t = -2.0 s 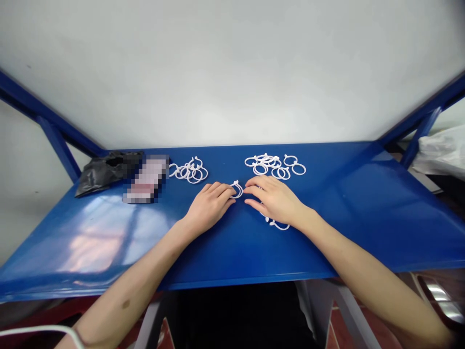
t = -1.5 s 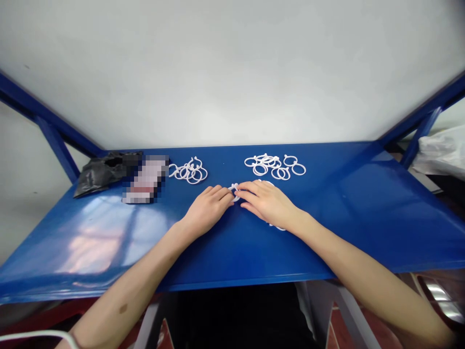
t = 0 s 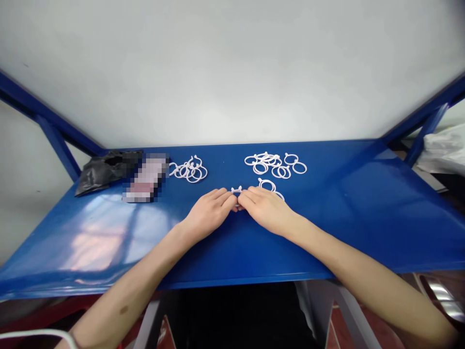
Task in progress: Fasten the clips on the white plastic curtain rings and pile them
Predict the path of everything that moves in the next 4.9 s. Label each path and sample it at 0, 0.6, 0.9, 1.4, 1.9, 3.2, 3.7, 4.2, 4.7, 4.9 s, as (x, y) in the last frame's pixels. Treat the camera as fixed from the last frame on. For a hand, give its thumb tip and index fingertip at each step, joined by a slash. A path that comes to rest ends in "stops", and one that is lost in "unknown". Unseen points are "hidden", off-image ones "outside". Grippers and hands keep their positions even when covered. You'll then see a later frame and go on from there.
bunch of white curtain rings: (237, 195) (207, 178) (210, 178) (210, 178) (210, 178) (210, 178) hidden hidden hidden hidden
bunch of white curtain rings: (281, 172) (279, 173) (269, 182) (268, 183) (267, 184) (234, 187) (201, 174) stops
bunch of white curtain rings: (277, 198) (277, 198) (277, 198) (277, 198) (277, 198) hidden (276, 204) (252, 193) (259, 188) (260, 187)
white curtain ring: hidden (266, 208) (266, 208) (266, 208) (266, 208) (266, 208) (266, 208) (240, 206) (238, 196) (239, 196)
white curtain ring: (281, 221) (281, 221) (281, 221) (281, 221) (281, 221) (281, 221) (281, 221) (256, 204) (263, 202) (263, 202)
left hand: (234, 202)/(230, 211) (208, 182)/(215, 178) (223, 191)/(226, 184) (229, 198)/(230, 195) (230, 198)/(232, 195) (226, 196)/(232, 199) (209, 180)/(211, 171) (242, 211)/(241, 204) (229, 198)/(235, 201) (231, 199)/(236, 201)
right hand: (240, 202)/(242, 207) (269, 176)/(267, 176) (266, 181)/(267, 182) (270, 179)/(276, 184) (269, 181)/(273, 184) (244, 197)/(242, 194) (282, 209)/(274, 201) (252, 200)/(254, 196) (266, 193)/(265, 198) (265, 194)/(263, 197)

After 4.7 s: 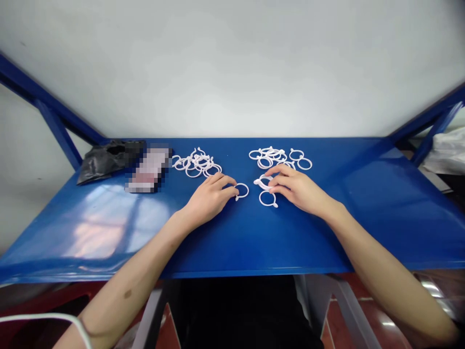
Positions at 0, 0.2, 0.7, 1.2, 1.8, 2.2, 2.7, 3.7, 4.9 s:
bunch of white curtain rings: (264, 182) (265, 181) (254, 185) (245, 191) (247, 195) (249, 198) (248, 192) (221, 173) (221, 173)
white curtain ring: (241, 190) (243, 190) (248, 196) (243, 192) (247, 196) (248, 199) (247, 194) hidden hidden
white curtain ring: (267, 199) (267, 199) (267, 199) (267, 199) (267, 199) (267, 199) (267, 199) (267, 199) (247, 195)
bunch of white curtain rings: hidden hidden (286, 167) (286, 167) (286, 167) (286, 167) (286, 167) (284, 168) (258, 186)
left hand: (232, 192)/(238, 195) (235, 193)/(240, 195) (241, 193)/(243, 197) (240, 186)/(242, 185) (243, 207)/(240, 213) (244, 210)/(242, 215) (241, 200)/(241, 212) (242, 203)/(260, 197) (242, 201)/(242, 202)
right hand: (271, 187)/(269, 193) (270, 189)/(267, 192) (257, 194)/(257, 196) (245, 203)/(246, 205) (248, 207)/(252, 209) (256, 207)/(256, 211) (256, 201)/(253, 208) (283, 176)/(284, 174) (262, 193)/(262, 196)

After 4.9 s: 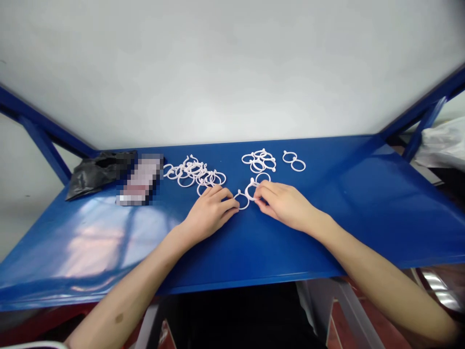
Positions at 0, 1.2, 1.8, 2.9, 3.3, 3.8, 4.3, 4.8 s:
white curtain ring: (241, 202) (241, 195) (243, 192) hidden hidden hidden hidden hidden
bunch of white curtain rings: (252, 191) (241, 193) (244, 191) (197, 177) (186, 176) (179, 174) (176, 173) (176, 173)
bunch of white curtain rings: (258, 159) (258, 159) (258, 159) (258, 159) (249, 158) (247, 158) (258, 162) (252, 171)
left hand: (237, 207)/(237, 207) (239, 206)/(235, 213) (240, 202)/(238, 212) (208, 183)/(203, 183) (189, 183)/(189, 182) (178, 181)/(182, 179) (208, 184)/(212, 181) (227, 197)/(230, 193)
right hand: (257, 198)/(257, 200) (246, 205)/(248, 210) (253, 203)/(249, 210) (265, 181)/(263, 183) (248, 161)/(247, 163) (248, 161)/(249, 163) (263, 166)/(262, 169) (253, 180)/(253, 179)

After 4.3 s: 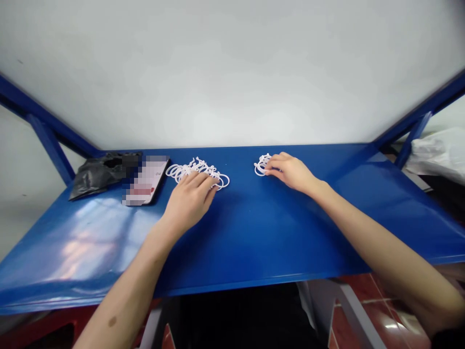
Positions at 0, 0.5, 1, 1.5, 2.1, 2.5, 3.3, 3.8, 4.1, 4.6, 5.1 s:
bunch of white curtain rings: (262, 166) (257, 174) (246, 195) (239, 185) (202, 176) hidden hidden hidden hidden hidden hidden
white curtain ring: (300, 170) (300, 170) (300, 170) (300, 170) (299, 168) (296, 158) (275, 172) (260, 187) (257, 183) (257, 190) (257, 191)
white curtain ring: (292, 162) (292, 162) (292, 162) (292, 162) (292, 162) (291, 161) (275, 172) (261, 187) (258, 184) (257, 191) (258, 192)
white curtain ring: hidden (276, 168) (276, 168) (276, 168) (276, 168) (276, 168) (273, 174) (256, 193) (252, 195) (244, 200) (240, 201)
left hand: (215, 186)/(218, 183) (233, 199)/(236, 195) (244, 206)/(240, 215) (236, 198)/(238, 200) (211, 183)/(211, 179) (214, 184)/(216, 179) (227, 193)/(229, 191) (237, 202)/(238, 199) (255, 216)/(255, 199) (239, 204)/(240, 202) (229, 195)/(245, 188)
right hand: (266, 170)/(265, 173) (258, 183)/(257, 183) (250, 206)/(250, 210) (251, 201)/(240, 197) (301, 176)/(301, 177) (298, 164)/(295, 166) (274, 178)/(274, 182) (262, 195)/(264, 198) (261, 193)/(259, 193) (262, 199)/(257, 198) (262, 199)/(260, 200)

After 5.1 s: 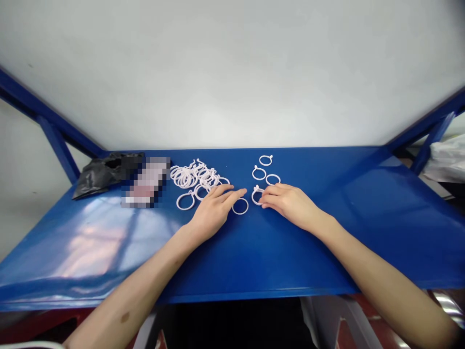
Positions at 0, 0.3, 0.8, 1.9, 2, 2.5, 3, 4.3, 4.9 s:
white curtain ring: (258, 196) (257, 197) (242, 204) (246, 201) (245, 201) (243, 195) (201, 179) hidden hidden
white curtain ring: (258, 197) (257, 198) (242, 205) (246, 201) (245, 201) (243, 195) (201, 179) hidden hidden
white curtain ring: (240, 206) (240, 206) (242, 207) (245, 202) (244, 202) (242, 196) (200, 179) hidden hidden
white curtain ring: (272, 179) (272, 179) (272, 179) (272, 179) (272, 179) (272, 179) (273, 178) (268, 171) (265, 175)
left hand: (229, 199)/(245, 192) (230, 195)/(236, 188) (231, 197)/(237, 192) (243, 213)/(238, 221) (244, 214)/(237, 222) (240, 205)/(237, 211) (205, 182)/(205, 181) (213, 190)/(207, 168) (223, 194)/(213, 168)
right hand: (263, 204)/(261, 205) (261, 203)/(260, 205) (244, 213)/(246, 212) (249, 211)/(249, 215) (249, 212)/(249, 215) (249, 208)/(245, 207) (272, 184)/(269, 182) (272, 179)/(268, 179) (265, 182)/(264, 184)

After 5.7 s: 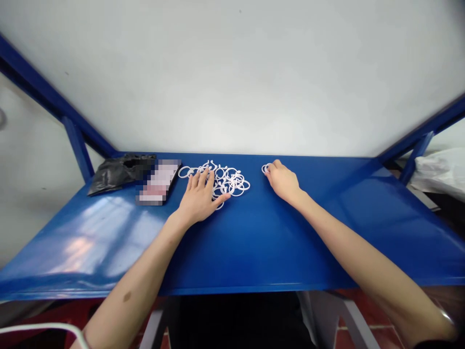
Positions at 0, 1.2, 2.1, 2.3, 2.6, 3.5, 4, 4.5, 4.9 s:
white curtain ring: (267, 170) (253, 197) (251, 196) (247, 195) (223, 183) hidden hidden hidden hidden
white curtain ring: (267, 170) (254, 196) (252, 196) (248, 195) (223, 183) hidden hidden hidden hidden
white curtain ring: (266, 169) (254, 196) (252, 196) (248, 195) (224, 183) hidden hidden hidden hidden
left hand: (228, 194)/(214, 171) (253, 214)/(252, 210) (248, 205)/(243, 213) (243, 203)/(241, 209) (221, 187)/(228, 185) (251, 220)/(256, 215) (251, 220)/(255, 216) (229, 189)/(231, 186) (222, 185)/(224, 183)
right hand: (267, 173)/(268, 173) (257, 208)/(255, 211) (255, 205)/(255, 212) (253, 208)/(246, 204) (254, 205)/(246, 192) (257, 205)/(255, 191) stops

